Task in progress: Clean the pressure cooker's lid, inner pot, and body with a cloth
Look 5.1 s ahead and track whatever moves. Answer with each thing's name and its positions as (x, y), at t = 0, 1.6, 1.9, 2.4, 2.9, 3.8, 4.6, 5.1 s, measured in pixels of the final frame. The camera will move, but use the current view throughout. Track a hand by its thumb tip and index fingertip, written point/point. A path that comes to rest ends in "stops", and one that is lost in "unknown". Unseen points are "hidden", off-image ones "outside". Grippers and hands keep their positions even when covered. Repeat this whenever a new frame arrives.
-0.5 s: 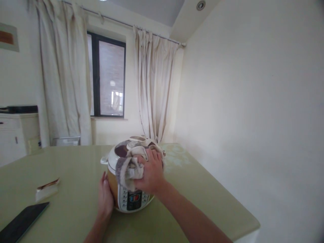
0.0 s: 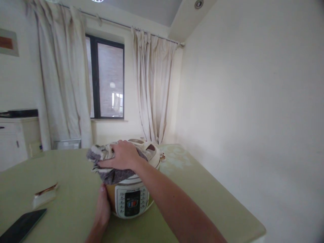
grey and white cloth: (111, 164) (156, 147) (151, 168) (154, 145) (155, 157) (155, 157) (156, 148) (126, 170)
right hand: (92, 169)/(107, 152) (155, 138)/(157, 139) (153, 166)/(152, 157) (151, 137)/(152, 131) (147, 150)/(151, 142) (144, 150)/(152, 139) (149, 140)/(154, 139) (111, 174)/(120, 158)

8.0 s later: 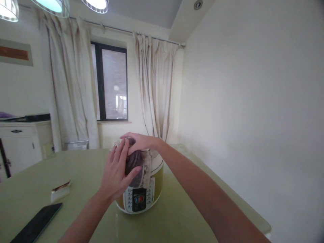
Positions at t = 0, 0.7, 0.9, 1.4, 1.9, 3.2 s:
grey and white cloth: (134, 161) (120, 144) (118, 145) (128, 153) hidden (125, 149)
white and gold pressure cooker: (139, 178) (138, 176) (138, 176) (138, 177) (138, 176) (144, 183)
left hand: (138, 165)/(130, 141) (126, 141)/(125, 143) (120, 144)/(120, 145) (133, 156)/(126, 148) unknown

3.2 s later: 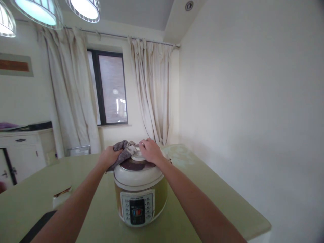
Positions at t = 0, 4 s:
grey and white cloth: (122, 152) (112, 183)
white and gold pressure cooker: (140, 185) (139, 196)
left hand: (122, 149)/(118, 151) (130, 198)/(92, 177)

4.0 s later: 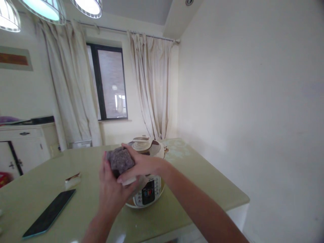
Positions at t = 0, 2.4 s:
grey and white cloth: (121, 163) (136, 196)
left hand: (136, 176)/(106, 157) (145, 202)/(147, 186)

